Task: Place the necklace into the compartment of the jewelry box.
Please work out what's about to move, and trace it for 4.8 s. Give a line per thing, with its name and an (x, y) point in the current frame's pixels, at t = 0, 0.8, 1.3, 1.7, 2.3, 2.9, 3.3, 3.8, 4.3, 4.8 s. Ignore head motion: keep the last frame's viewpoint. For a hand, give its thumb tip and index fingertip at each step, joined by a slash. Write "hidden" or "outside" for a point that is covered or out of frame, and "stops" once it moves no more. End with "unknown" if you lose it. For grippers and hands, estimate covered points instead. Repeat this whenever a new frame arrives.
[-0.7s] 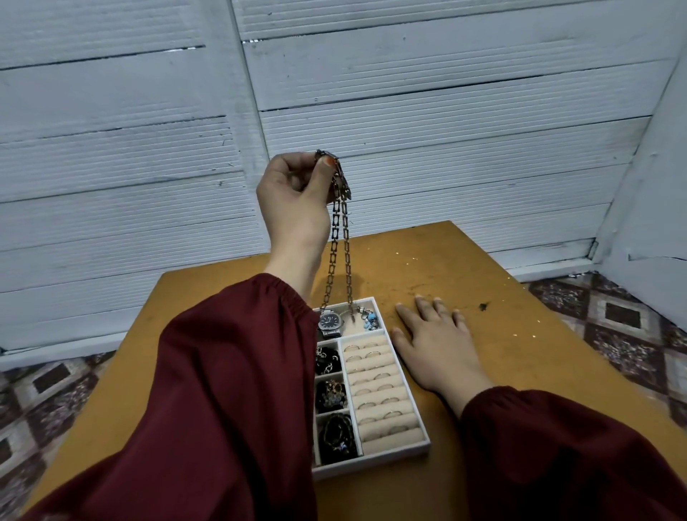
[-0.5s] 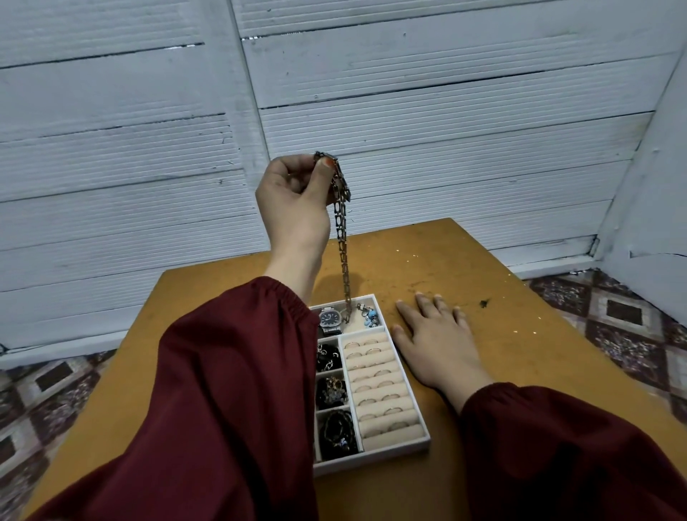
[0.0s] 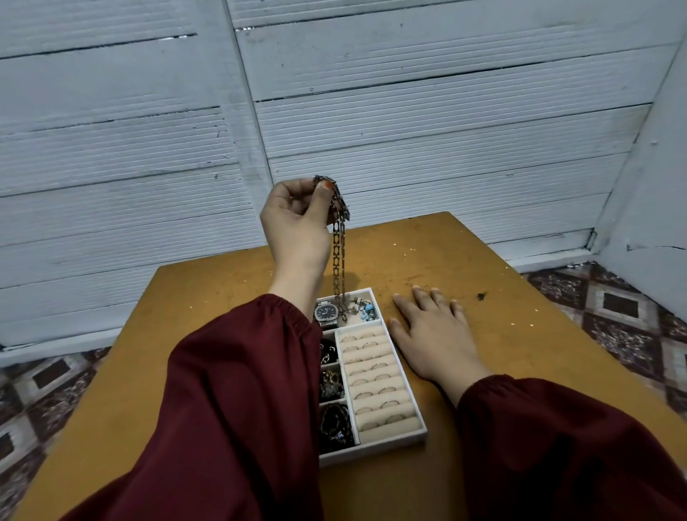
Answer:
dark metal chain necklace: (338, 242) (341, 265) (349, 279) (350, 300) (352, 297) (353, 297) (353, 302) (354, 312) (356, 311) (351, 313)
left hand: (324, 186)/(316, 186) (338, 224)/(328, 223) (354, 255)/(344, 245) (350, 279)/(355, 265) (357, 266)/(352, 263) (353, 260)/(348, 248) (348, 272)/(349, 263) (362, 299)/(352, 295) (354, 305)/(347, 304) (352, 280)/(346, 293)

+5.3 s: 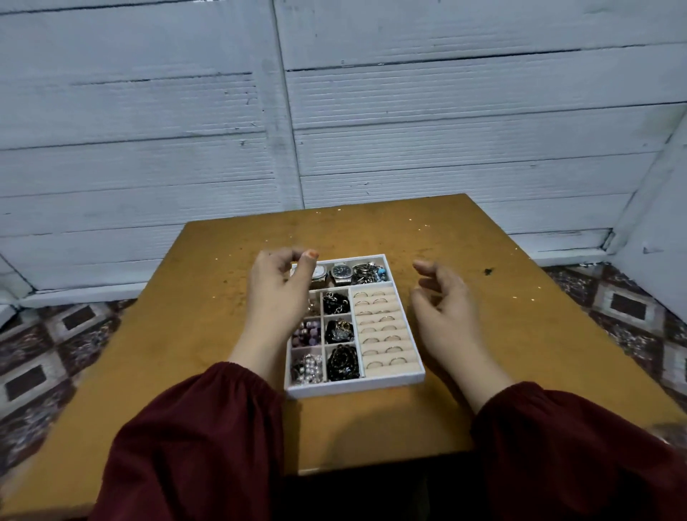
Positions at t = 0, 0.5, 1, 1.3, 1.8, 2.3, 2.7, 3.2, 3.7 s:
dark metal chain necklace: (365, 274) (365, 274) (365, 274) (365, 274) (359, 237) (356, 208) (353, 201) stops
white jewelry box with compartments: (351, 323) (348, 323) (348, 323) (347, 314) (345, 276) (343, 244) (342, 235) stops
left hand: (315, 246)/(320, 253) (285, 329)/(280, 312) (268, 333)/(282, 317) (271, 321)/(284, 309) (283, 272)/(293, 273) (289, 235)/(295, 235) (292, 225)/(295, 226) (340, 260)/(296, 233) (330, 260)/(296, 233)
right hand: (412, 288)/(409, 262) (383, 333)/(394, 300) (419, 322)/(407, 306) (414, 309)/(401, 297) (398, 264)/(390, 258) (381, 234)/(383, 228) (361, 232)/(376, 221) (345, 269)/(381, 223) (354, 258)/(382, 225)

